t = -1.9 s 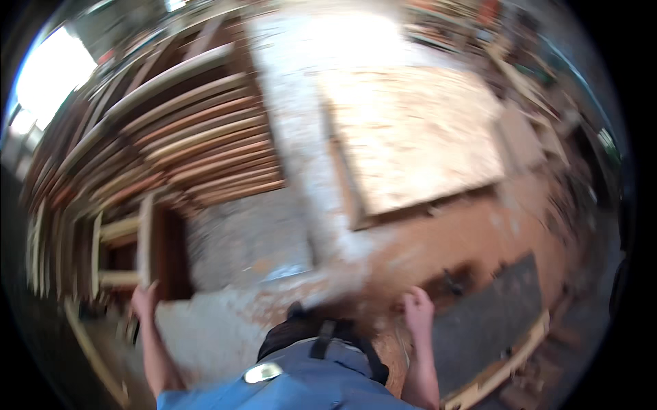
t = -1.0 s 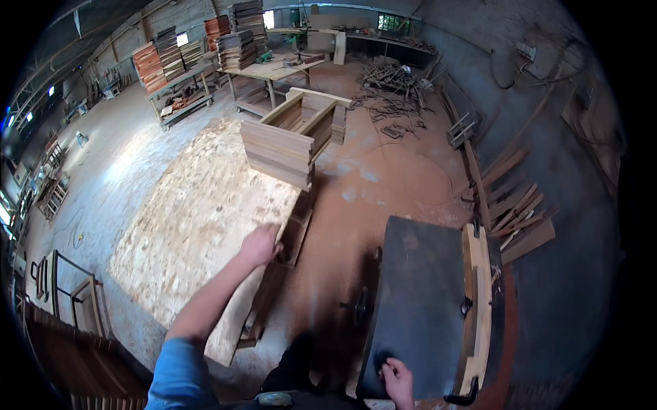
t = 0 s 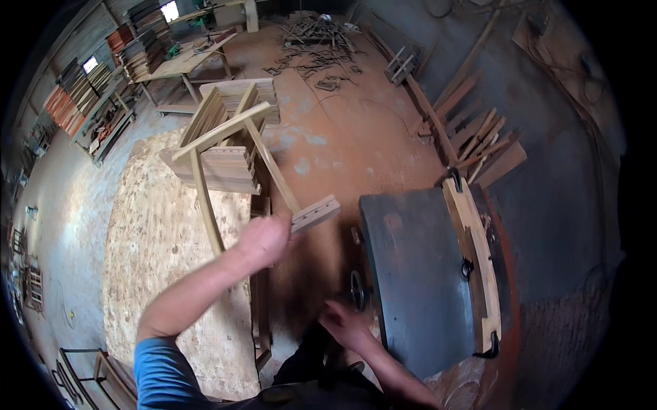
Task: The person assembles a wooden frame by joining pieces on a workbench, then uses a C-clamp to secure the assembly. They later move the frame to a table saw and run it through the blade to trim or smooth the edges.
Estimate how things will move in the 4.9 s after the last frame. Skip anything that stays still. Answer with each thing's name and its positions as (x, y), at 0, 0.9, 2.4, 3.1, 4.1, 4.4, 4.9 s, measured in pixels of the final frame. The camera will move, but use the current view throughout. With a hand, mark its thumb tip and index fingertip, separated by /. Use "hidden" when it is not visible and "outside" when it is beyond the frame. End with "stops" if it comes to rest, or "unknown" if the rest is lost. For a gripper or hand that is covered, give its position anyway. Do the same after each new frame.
wooden chair frame with pale curved rail: (244, 182) (414, 349) (423, 326) (421, 307) (415, 263) (411, 252) (405, 233)
left hand: (302, 239)/(285, 225) (337, 372)/(329, 374) (349, 355)/(356, 367) (346, 334)/(356, 347) (345, 287)/(355, 301) (340, 274)/(352, 287) (340, 249)/(351, 266)
right hand: (323, 322)/(329, 303) (453, 360)/(444, 361) (441, 334)/(447, 341) (438, 314)/(445, 321) (432, 269)/(439, 277) (430, 258)/(435, 265) (423, 236)/(426, 243)

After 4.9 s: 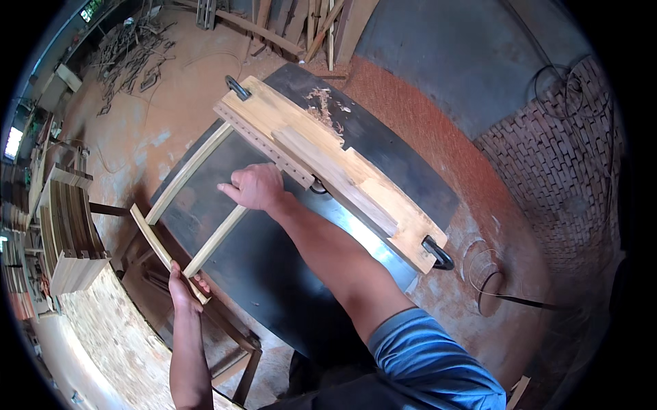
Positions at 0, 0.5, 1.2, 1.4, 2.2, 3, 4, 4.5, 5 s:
wooden chair frame with pale curved rail: (212, 198) (126, 251) (322, 308) (327, 302) (304, 287) (282, 267) (252, 238) (236, 219) (225, 210)
left hand: (171, 262)/(193, 269) (151, 318)/(170, 304) (268, 353)/(272, 353) (270, 353)/(279, 349) (252, 341)/(261, 342) (230, 324)/(240, 327) (196, 291)/(206, 297) (181, 274)/(190, 278) (172, 262)/(182, 269)
right hand: (224, 191)/(242, 190) (168, 300)/(170, 281) (362, 329)/(370, 323) (357, 307)/(368, 304) (333, 291)/(351, 292) unknown

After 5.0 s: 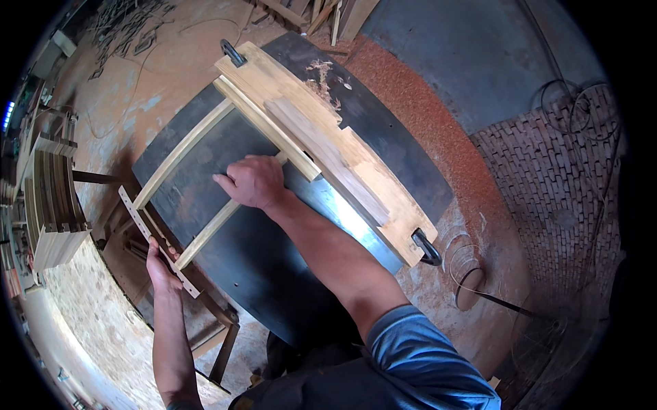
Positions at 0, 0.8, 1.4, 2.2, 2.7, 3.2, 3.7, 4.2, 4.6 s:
wooden chair frame with pale curved rail: (208, 182) (180, 221) (235, 409) outside outside outside outside outside hidden
left hand: (151, 236)/(161, 244) (157, 275)/(159, 278) (270, 362)/(260, 362) outside outside outside outside outside (164, 353)/(145, 347)
right hand: (219, 179)/(241, 182) (222, 247)/(230, 249) (283, 385)/(271, 377) outside outside outside outside (298, 396)/(289, 390) (291, 330)/(289, 317)

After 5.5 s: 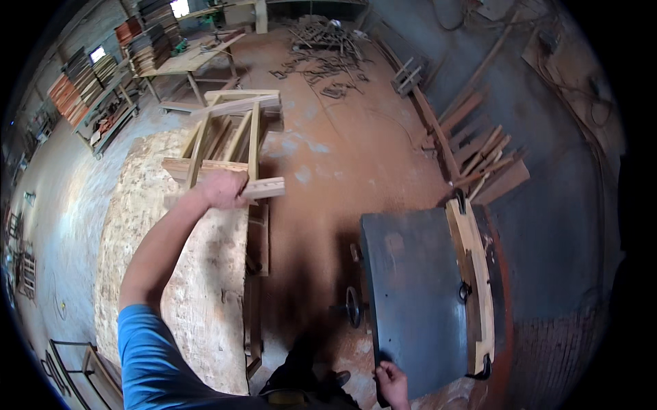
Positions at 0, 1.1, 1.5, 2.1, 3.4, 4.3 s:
wooden chair frame with pinkish curved rail: (228, 143) (391, 361) (408, 365) (407, 357) (399, 320) (394, 287)
left hand: (245, 200)/(240, 185) (317, 386)/(310, 384) (339, 393)/(344, 398) (341, 386)/(350, 399) (337, 348)/(345, 362) (339, 312)/(347, 326)
right hand: (378, 370)/(379, 364) (443, 387)/(435, 387) (442, 386)/(447, 378) (431, 369)/(436, 375) (429, 331)/(433, 338) (424, 297)/(429, 305)

